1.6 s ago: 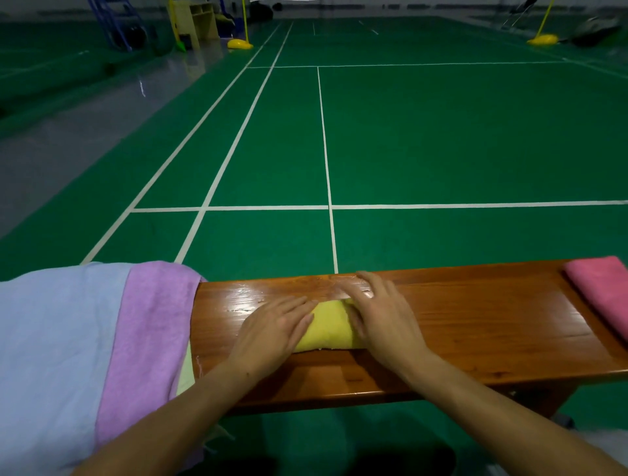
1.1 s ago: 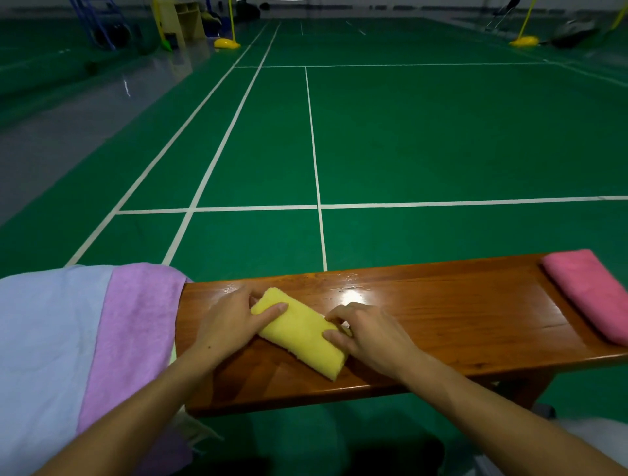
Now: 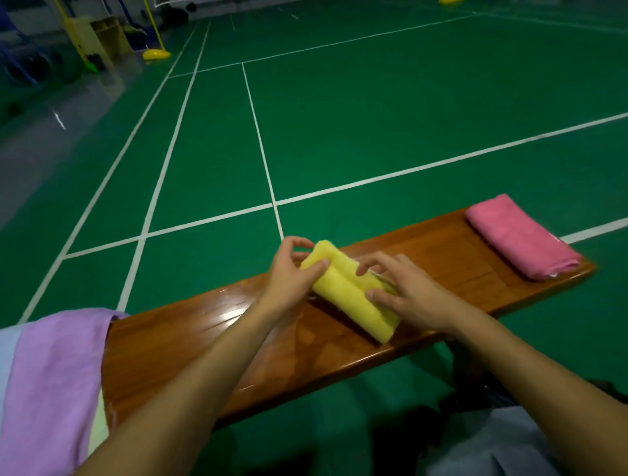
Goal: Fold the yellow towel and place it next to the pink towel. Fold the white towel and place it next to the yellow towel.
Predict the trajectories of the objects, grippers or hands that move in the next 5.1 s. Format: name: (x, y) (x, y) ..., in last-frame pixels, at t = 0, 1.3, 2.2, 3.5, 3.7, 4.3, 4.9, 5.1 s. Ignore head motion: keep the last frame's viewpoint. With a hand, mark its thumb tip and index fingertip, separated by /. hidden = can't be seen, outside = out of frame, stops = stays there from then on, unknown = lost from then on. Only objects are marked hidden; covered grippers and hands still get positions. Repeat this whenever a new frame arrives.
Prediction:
yellow towel: (353, 291) (470, 247) stops
bluish-white towel: (6, 368) (6, 368) (6, 368) (233, 364) (263, 352) (254, 358) (209, 388) (187, 373)
left hand: (326, 261)/(313, 249) (409, 246)/(399, 243) outside (221, 362)/(212, 329) (221, 347)/(224, 323) (199, 350)/(188, 323) (86, 322)/(85, 294) (41, 302)/(39, 259)
right hand: (366, 294)/(360, 276) (432, 240)/(430, 233) (37, 413)/(50, 406) (288, 278)/(296, 286) (320, 299)/(329, 304) (306, 311)/(299, 305) (313, 252)/(304, 239) (305, 202)/(305, 178)

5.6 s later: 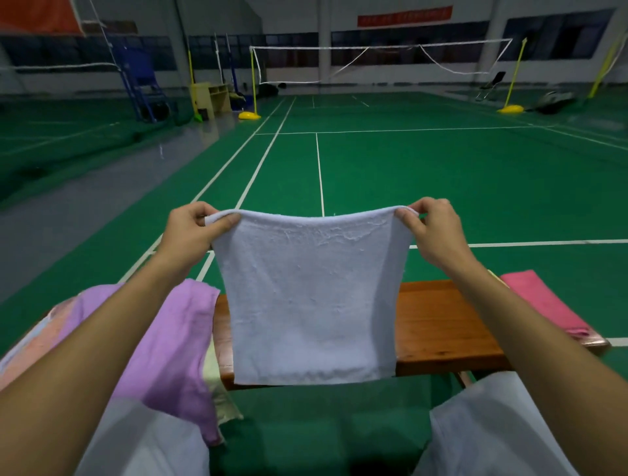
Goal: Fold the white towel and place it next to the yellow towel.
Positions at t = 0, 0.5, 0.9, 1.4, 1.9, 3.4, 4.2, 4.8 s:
bluish-white towel: (314, 296) (313, 304) (315, 318) (313, 337) (316, 338) (298, 344) (290, 324) (300, 295)
left hand: (237, 217)/(223, 225) (216, 199)/(214, 222) (256, 253)/(242, 268) (267, 268)/(259, 267) (297, 311)/(294, 310) (309, 301)/(308, 299) (291, 274)/(287, 274) (285, 236)/(274, 236)
right hand: (399, 208)/(405, 216) (420, 192)/(421, 221) (368, 249)/(383, 262) (367, 264)/(374, 268) (368, 312)/(378, 320) (347, 331)/(349, 331) (330, 278)/(328, 275) (337, 241)/(335, 238)

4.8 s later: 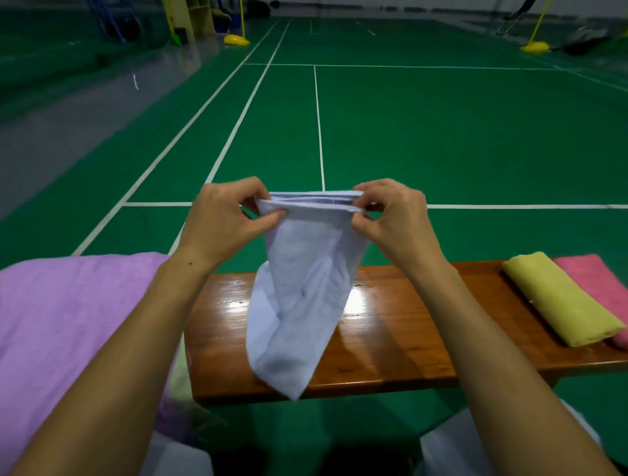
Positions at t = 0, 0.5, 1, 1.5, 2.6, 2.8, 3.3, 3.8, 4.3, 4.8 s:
bluish-white towel: (302, 290) (329, 215) (328, 321) (320, 329) (320, 328) (321, 321) (318, 319) (320, 331) (318, 326) (312, 327)
left hand: (282, 209)/(265, 208) (276, 165)/(267, 157) (286, 202)/(272, 203) (292, 241)/(279, 229) (289, 383)/(289, 348) (294, 368)/(291, 352) (290, 326)/(286, 336) (286, 285)/(294, 301) (276, 281)/(283, 289) (309, 315)/(305, 285)
right hand: (360, 217)/(356, 212) (378, 166)/(368, 161) (360, 204)/(360, 204) (340, 235)/(348, 231) (352, 379)/(348, 351) (353, 365)/(353, 351) (355, 342)/(357, 339) (347, 292)/(339, 304) (340, 290)/(345, 297) (320, 309)/(321, 281)

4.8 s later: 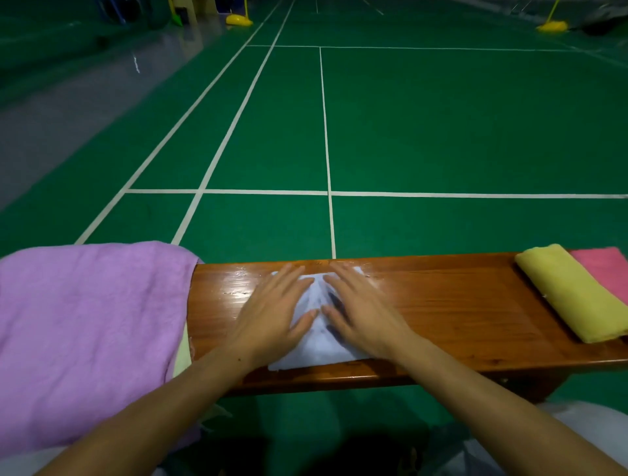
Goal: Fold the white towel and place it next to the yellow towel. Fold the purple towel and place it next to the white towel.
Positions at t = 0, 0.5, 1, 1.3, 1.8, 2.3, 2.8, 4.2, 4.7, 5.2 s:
bluish-white towel: (318, 320) (320, 321) (318, 305) (320, 297) (317, 307) (313, 307) (309, 309) (491, 291) (523, 293) (524, 293)
left hand: (315, 308)/(311, 277) (301, 336)/(301, 298) (280, 351)/(291, 315) (282, 322)/(287, 305) (278, 288)/(275, 296) (273, 286)/(276, 272) (280, 293)/(267, 281) (467, 252)/(456, 240) (516, 288)/(505, 262) (425, 267)/(413, 261)
right hand: (326, 303)/(327, 274) (347, 329)/(343, 297) (358, 346)/(345, 316) (358, 329)/(350, 307) (360, 288)/(357, 296) (353, 280)/(368, 275) (340, 307)/(338, 290) (513, 303)/(512, 288) (546, 304)/(554, 300) (465, 275)/(466, 275)

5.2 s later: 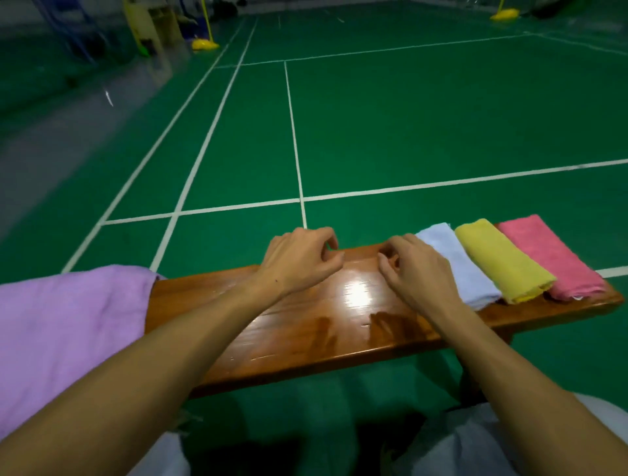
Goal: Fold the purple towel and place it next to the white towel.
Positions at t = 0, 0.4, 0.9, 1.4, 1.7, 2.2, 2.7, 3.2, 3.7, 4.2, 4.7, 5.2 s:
purple towel: (67, 334) (67, 334) (87, 368) (84, 365) (116, 353) (263, 325) (276, 329) (249, 315) (224, 240) (226, 276) (262, 312) (261, 325)
left hand: (341, 253)/(334, 250) (122, 313)/(112, 318) outside outside (4, 317)/(2, 332) (188, 289)/(180, 297) (200, 277)/(209, 271) (147, 247)/(148, 230) (60, 132)/(48, 136) (24, 136)/(16, 151) (176, 244)/(160, 253) (199, 254)/(192, 245)
right hand: (379, 255)/(383, 255) (182, 301)/(187, 303) (116, 322)/(126, 332) (125, 291)/(136, 305) (180, 260)/(189, 269) (318, 255)/(322, 258) (340, 274)/(332, 260) (333, 232)/(339, 210) (341, 131)/(359, 139) (364, 127)/(385, 148) (310, 225)/(323, 231) (322, 248)/(333, 240)

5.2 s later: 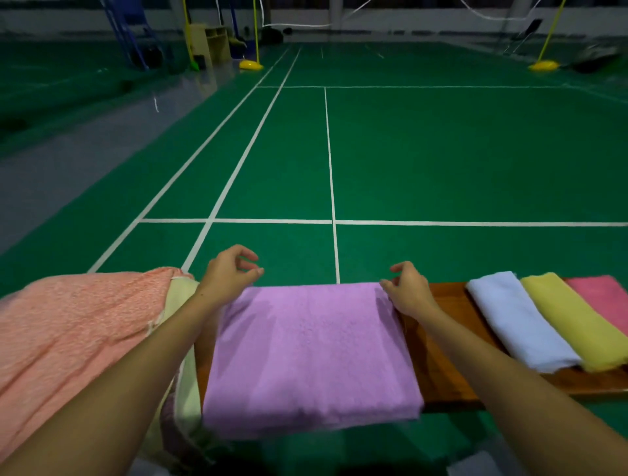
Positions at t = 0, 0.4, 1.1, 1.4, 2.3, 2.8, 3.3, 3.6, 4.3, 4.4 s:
purple towel: (314, 355) (314, 359) (303, 369) (303, 366) (290, 351) (319, 251) (345, 276) (339, 366) (323, 356) (323, 356)
left hand: (261, 272)/(255, 262) (300, 323)/(299, 317) (330, 326)/(336, 328) (328, 320)/(326, 321) (278, 294)/(280, 280) (279, 186)/(261, 167) (291, 173)/(285, 167) (296, 246)/(288, 243) (290, 272)/(290, 263) (292, 294)/(294, 288)
right hand: (382, 282)/(393, 275) (381, 332)/(390, 340) (373, 383)/(376, 377) (379, 360)/(378, 367) (347, 299)/(341, 293) (367, 196)/(370, 179) (403, 174)/(403, 175) (359, 242)/(363, 246) (341, 279)/(338, 276) (338, 306)/(338, 303)

